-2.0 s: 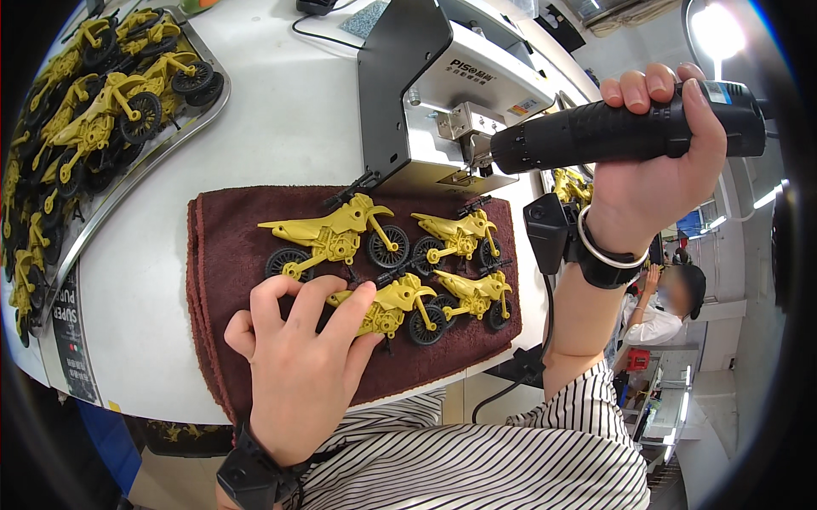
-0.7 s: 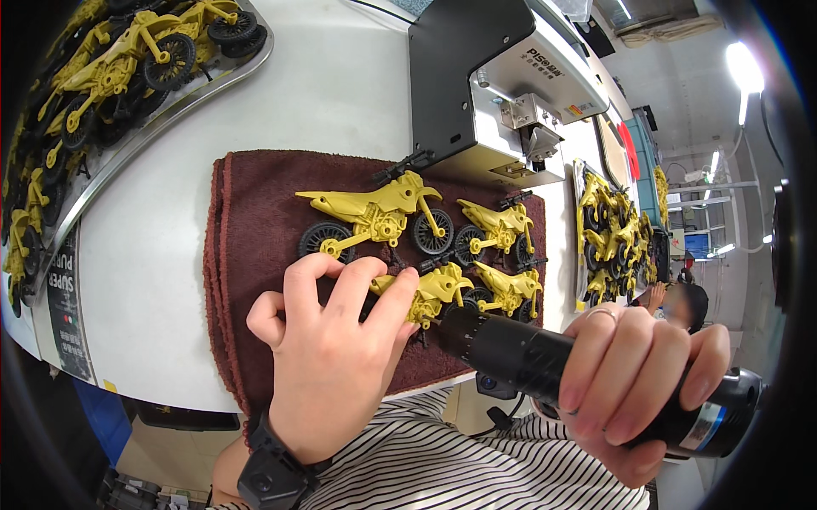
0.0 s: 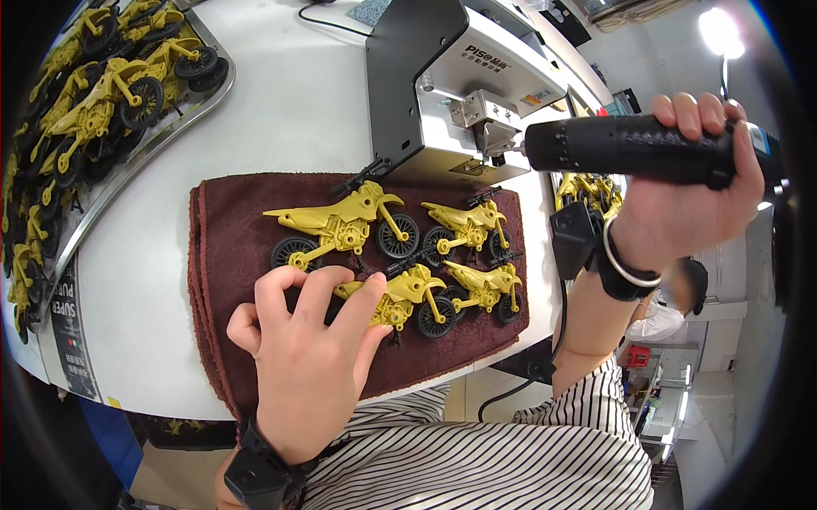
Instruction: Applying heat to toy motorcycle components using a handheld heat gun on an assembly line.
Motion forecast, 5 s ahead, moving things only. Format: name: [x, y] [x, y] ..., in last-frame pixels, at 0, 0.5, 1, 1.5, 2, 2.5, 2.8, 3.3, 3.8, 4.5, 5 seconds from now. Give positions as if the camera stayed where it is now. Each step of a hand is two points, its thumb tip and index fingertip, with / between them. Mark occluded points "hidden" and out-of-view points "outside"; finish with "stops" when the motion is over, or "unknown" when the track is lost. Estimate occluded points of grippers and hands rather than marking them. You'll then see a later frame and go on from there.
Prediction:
black electric screwdriver: [645, 148] [639, 141] [600, 318] [574, 309] [648, 161] [643, 251] [611, 336] [684, 101] [665, 156] [672, 74] [668, 142]
right hand: [748, 154]/[732, 118] [724, 121]/[707, 90] [689, 396]/[725, 296] [647, 394]/[687, 283] [753, 180]/[741, 143] [752, 281]/[751, 223] [685, 383]/[709, 311] [751, 128]/[739, 113] [767, 167]/[754, 127] [730, 78]/[729, 68] [759, 144]/[741, 103]

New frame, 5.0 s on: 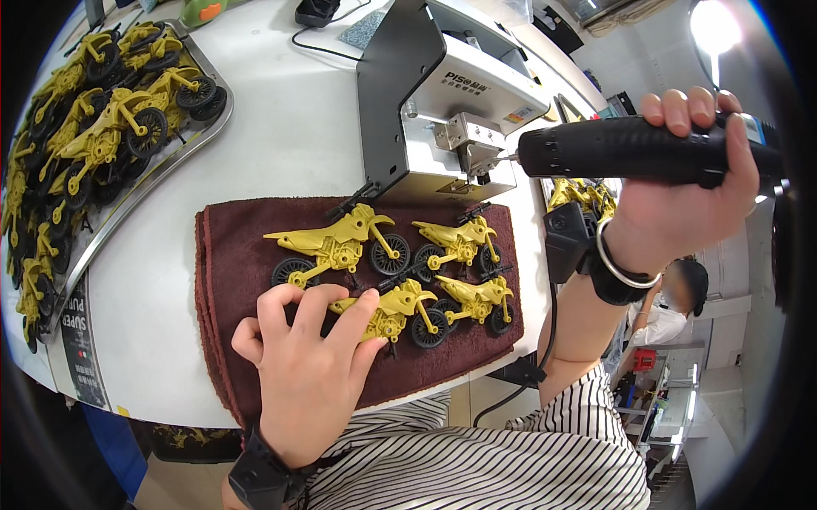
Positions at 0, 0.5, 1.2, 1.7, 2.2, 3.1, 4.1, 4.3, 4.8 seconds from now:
black electric screwdriver: [645, 150] [619, 144] [595, 348] [566, 366] [633, 171] [579, 315] [483, 408] [469, 417] [618, 307]
left hand: [372, 349]/[367, 305] [366, 348]/[364, 305] [371, 348]/[367, 305] [370, 349]/[369, 306] [368, 347]/[371, 305] [369, 350]/[371, 309] [448, 328]/[431, 280] [449, 328]/[432, 282] [463, 343]/[438, 281]
right hand: [740, 141]/[721, 101] [694, 115]/[677, 82] [654, 393]/[680, 316] [613, 434]/[650, 356] [737, 167]/[721, 129] [684, 369]/[698, 275] outside/[634, 409] outside/[612, 430] [740, 362]/[750, 292]

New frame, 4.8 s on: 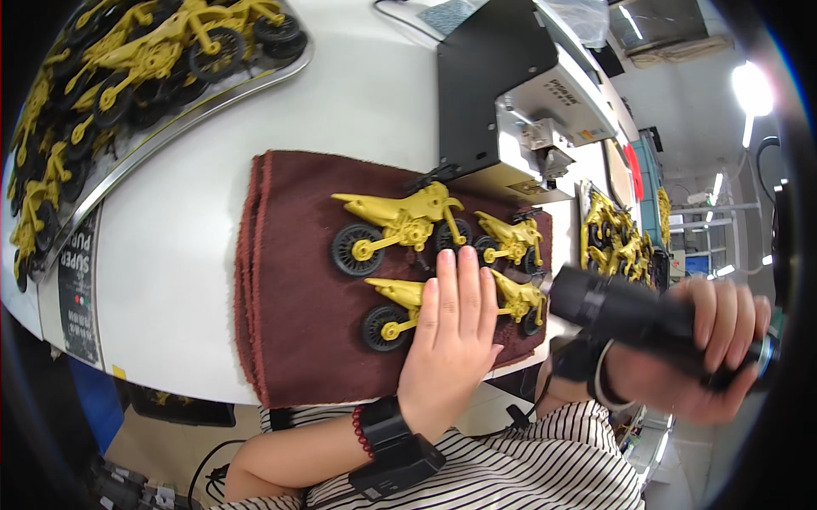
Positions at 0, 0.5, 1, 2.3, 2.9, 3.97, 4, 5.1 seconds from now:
black electric screwdriver: [654, 321] [671, 196] [600, 315] [579, 318] [555, 299] [690, 213] [689, 212] [644, 253]
yellow toy motorcycle: [425, 307] [408, 311] [402, 308] [411, 308] [405, 310] [425, 306] stops
left hand: [490, 339]/[481, 275] [484, 347]/[476, 278] [486, 329]/[474, 273] [490, 330]/[493, 274] [484, 344]/[483, 285] [373, 255]/[386, 210] stops
right hand: [744, 378]/[756, 324] [741, 194]/[733, 175] [726, 364]/[738, 262] [697, 388]/[721, 260] [660, 379]/[692, 243] [758, 231]/[756, 190] [754, 227]/[752, 186] [710, 284]/[711, 214]

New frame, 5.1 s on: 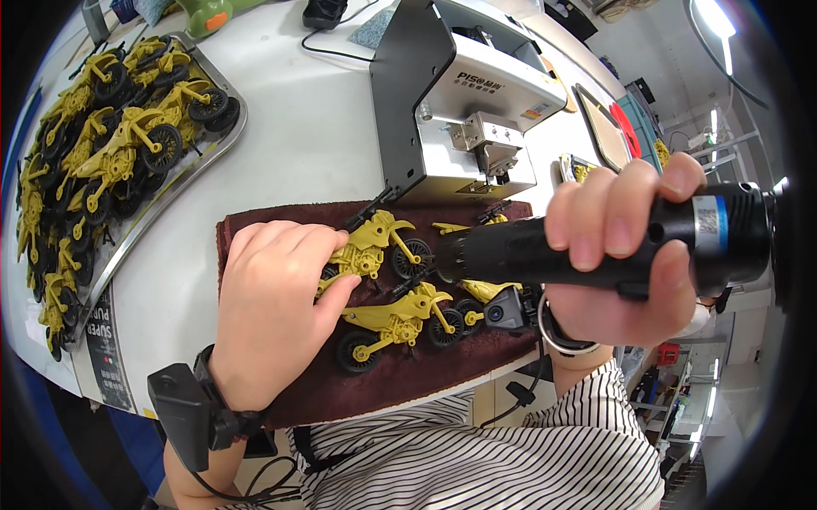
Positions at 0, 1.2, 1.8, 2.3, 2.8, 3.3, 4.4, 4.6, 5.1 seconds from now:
black electric screwdriver: [603, 246] [605, 245] [618, 265] [658, 157] [603, 269] [548, 288] [647, 152] [639, 200] [571, 168]
left hand: [349, 280]/[343, 244] [353, 278]/[346, 242] [357, 276]/[359, 239] stops
right hand: [696, 271]/[686, 181] [693, 257]/[675, 160] [723, 298]/[719, 215] [732, 138]/[717, 99] [715, 302]/[710, 169] [618, 338]/[621, 161] [720, 127]/[707, 94] [755, 187]/[736, 123] [628, 137]/[595, 45]

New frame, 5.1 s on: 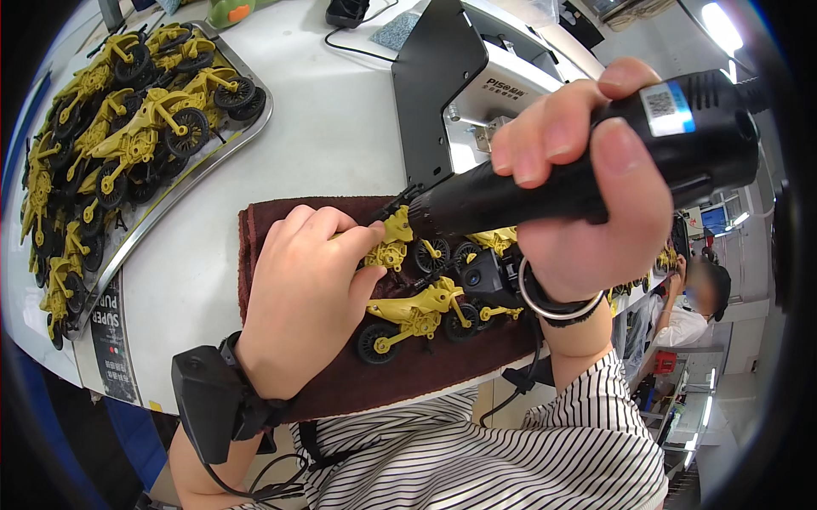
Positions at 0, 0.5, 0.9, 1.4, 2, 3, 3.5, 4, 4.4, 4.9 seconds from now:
black electric screwdriver: [581, 166] [648, 201] [665, 171] [663, 170] [557, 252] [497, 284] [649, 155] [585, 164] [481, 126] [459, 135]
yellow toy motorcycle: [382, 247] [385, 246] [382, 245] [383, 246] [362, 248] [349, 250] [377, 245] stops
left hand: [369, 272]/[374, 234] [372, 271]/[379, 233] [475, 336]/[495, 269] [487, 319]/[447, 232] [485, 289]/[458, 218] [500, 297]/[457, 230] [479, 313]/[442, 231] [484, 315]/[449, 228] [484, 313]/[466, 227] [487, 310]/[457, 228]
right hand: [630, 140]/[603, 60] [770, 217]/[759, 161] [735, 156]/[726, 130] [735, 152]/[724, 115] [725, 291]/[710, 134] [677, 376]/[704, 214] [716, 131]/[709, 111] [725, 116]/[684, 45] [589, 28]/outside [575, 92]/outside

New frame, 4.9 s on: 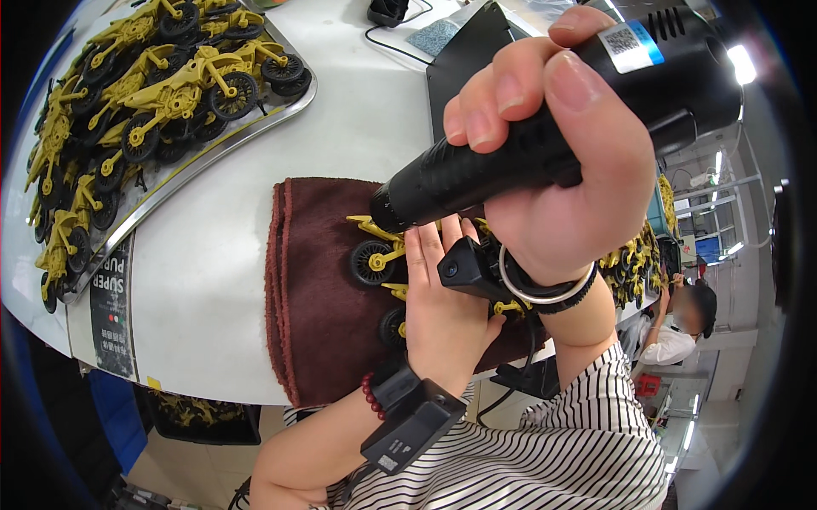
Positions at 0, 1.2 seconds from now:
black electric screwdriver: [549, 127] [644, 255]
yellow toy motorcycle: [396, 303] [416, 309]
left hand: [500, 307]/[479, 225] [453, 336]/[445, 282]
right hand: [635, 111]/[599, 29] [658, 245]/[655, 227]

